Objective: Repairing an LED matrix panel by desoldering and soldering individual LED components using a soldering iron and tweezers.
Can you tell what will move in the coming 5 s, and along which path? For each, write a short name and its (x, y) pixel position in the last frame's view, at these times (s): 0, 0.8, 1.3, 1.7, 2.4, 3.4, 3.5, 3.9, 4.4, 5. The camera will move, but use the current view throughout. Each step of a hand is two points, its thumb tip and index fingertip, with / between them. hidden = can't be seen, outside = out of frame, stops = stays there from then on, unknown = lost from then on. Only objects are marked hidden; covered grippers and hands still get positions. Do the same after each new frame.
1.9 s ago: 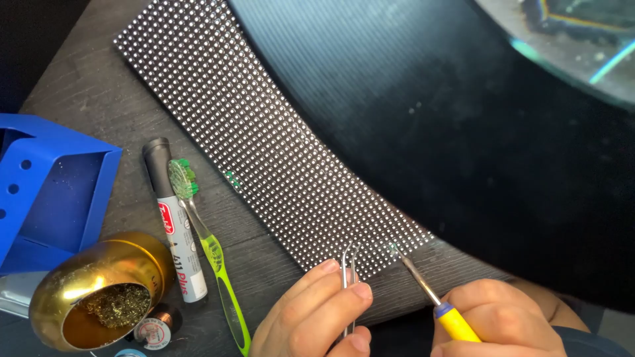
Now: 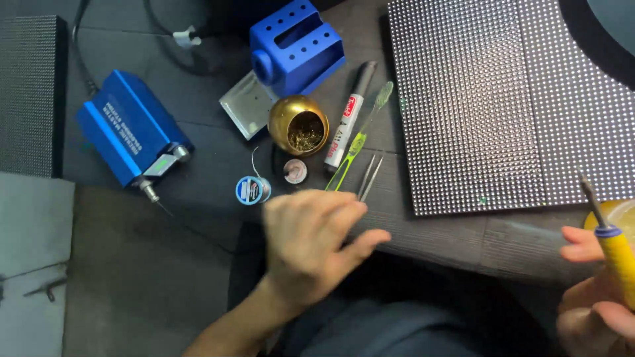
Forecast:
yellow and blue soldering iron: (617, 256) (628, 266) (578, 243) (573, 248) (571, 247) (571, 249) (571, 250) (584, 229) (595, 243) (564, 305)
blue solder wire spool: (252, 190) (430, 263) (456, 209) (450, 202) (450, 202) (448, 200) (448, 200) (433, 199) (436, 189) (462, 194)
left hand: (377, 224)/(356, 207) (436, 244)/(449, 236) (481, 189)/(478, 194) (482, 178)/(475, 187) (485, 175)/(475, 185) (479, 171)/(474, 183) (478, 171)/(473, 184) (460, 186)/(444, 184) (455, 180)/(472, 174) (463, 175)/(478, 171)
right hand: (615, 298)/(591, 252) (631, 278)/(610, 252) (633, 275)/(594, 248) (626, 282)/(594, 251) (629, 278)/(594, 251) (600, 282)/(591, 247) (592, 283)/(592, 248) (605, 250)/(607, 242) (595, 276)/(583, 279) (575, 321)/(567, 314)

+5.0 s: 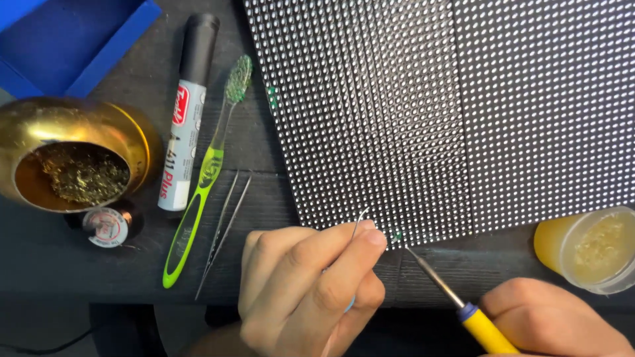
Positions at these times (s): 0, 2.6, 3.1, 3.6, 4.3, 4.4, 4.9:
yellow and blue soldering iron: (486, 332) outside hidden outside outside outside (477, 335)
blue solder wire spool: (350, 302) (266, 318) hidden hidden hidden hidden (256, 274)
right hand: outside/(489, 341) outside unknown

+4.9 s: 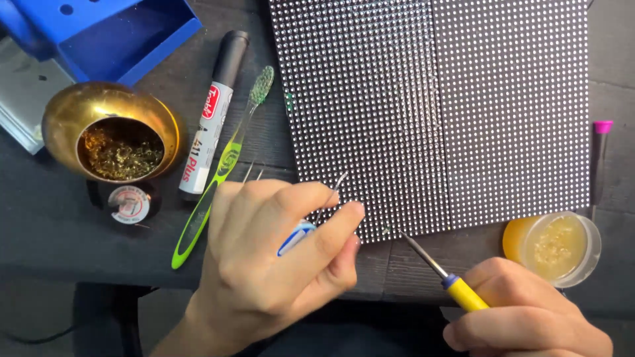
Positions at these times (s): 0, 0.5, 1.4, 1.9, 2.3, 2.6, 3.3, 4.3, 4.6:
yellow and blue soldering iron: (468, 298) (480, 286) (466, 280) (471, 282) (469, 283) (466, 281) (473, 285) (468, 279) (468, 278)
blue solder wire spool: (296, 238) (340, 223) (342, 225) hidden hidden hidden hidden (350, 226) (352, 225)
left hand: (352, 230)/(360, 208) (399, 230)/(375, 196) (394, 233)/(373, 196) (392, 234)/(373, 195) (395, 232)/(375, 196) (396, 231)/(376, 196) (398, 231)/(378, 196) stops
right hand: (473, 343)/outside (482, 326)/(461, 334) (483, 330)/(491, 351) (467, 327)/(476, 350) (463, 319)/(450, 330) (457, 316)/(447, 327) (462, 320)/(447, 325) (453, 314)/(444, 319) (454, 312)/(446, 321)

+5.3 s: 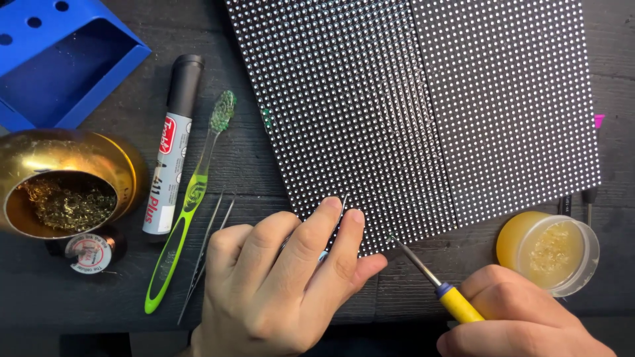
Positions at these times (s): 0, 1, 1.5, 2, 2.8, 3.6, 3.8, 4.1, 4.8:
yellow and blue soldering iron: (461, 306) (463, 308) (457, 304) (470, 309) (469, 309) (501, 331) hidden hidden hidden
blue solder wire spool: (322, 256) (324, 254) (325, 254) (326, 254) (325, 253) (250, 256) (238, 257) (234, 247) (234, 247)
left hand: (383, 257)/(361, 215) (382, 258)/(360, 214) (382, 259)/(359, 213) (382, 258)/(359, 213) (382, 259)/(359, 215) outside outside unknown
right hand: (454, 348)/(437, 351) (456, 355)/(438, 352) (453, 352)/(430, 347) (459, 354)/(444, 349) outside/(445, 353) outside/(488, 289) unknown

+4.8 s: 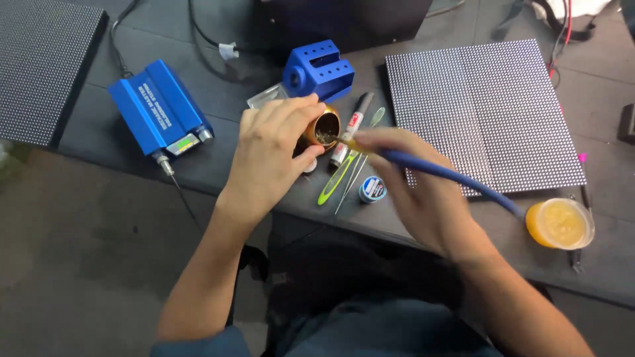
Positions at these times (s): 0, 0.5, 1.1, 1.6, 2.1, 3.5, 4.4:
yellow and blue soldering iron: (387, 155) (544, 229) (519, 223) (503, 221) (505, 228) (503, 230) (459, 228)
straight metal tweezers: (350, 184) (350, 184) (421, 162) (425, 177) (428, 182) (429, 183) hidden
left hand: (318, 151)/(323, 108) (369, 184)/(359, 186) (460, 130)/(449, 138) (452, 150)/(450, 138) (454, 149)/(453, 139) (456, 148)/(455, 141) (471, 229)/(484, 220)
right hand: (374, 159)/(362, 145) (586, 237)/(563, 216) (555, 214)/(540, 204) (512, 215)/(510, 201) (502, 222)/(498, 206) (501, 214)/(499, 204) (484, 220)/(455, 190)

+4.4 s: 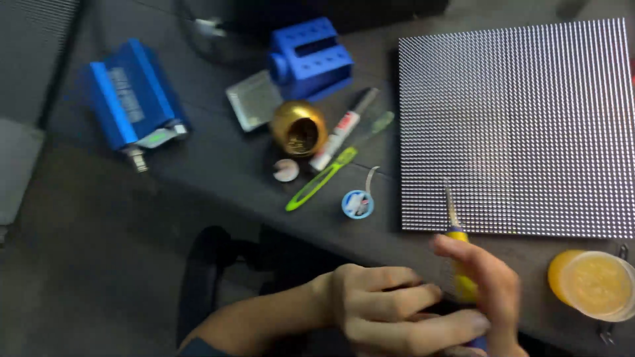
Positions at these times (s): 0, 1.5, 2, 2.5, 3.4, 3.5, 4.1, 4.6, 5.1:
yellow and blue soldering iron: (464, 278) (247, 82) (247, 82) (247, 82) (247, 82) (247, 82) hidden hidden hidden
straight metal tweezers: hidden (252, 221) outside outside (435, 212) (441, 190) (452, 185) (454, 178) (453, 177)
curved-tip dark tweezers: (610, 329) (610, 329) (610, 329) (586, 340) outside outside (483, 343) (461, 330) (458, 327)
left hand: (454, 332)/(474, 327) (311, 199)/(316, 181) outside outside (459, 232)/(447, 213) (460, 199)/(450, 184) (466, 189)/(458, 190) (459, 181)/(457, 189) (460, 181)/(456, 188)
right hand: (477, 318)/(454, 253) outside outside outside (569, 280)/(543, 256) (571, 274)/(538, 250) (524, 256)/(519, 243) (492, 245)/(505, 234) (491, 239)/(498, 231)

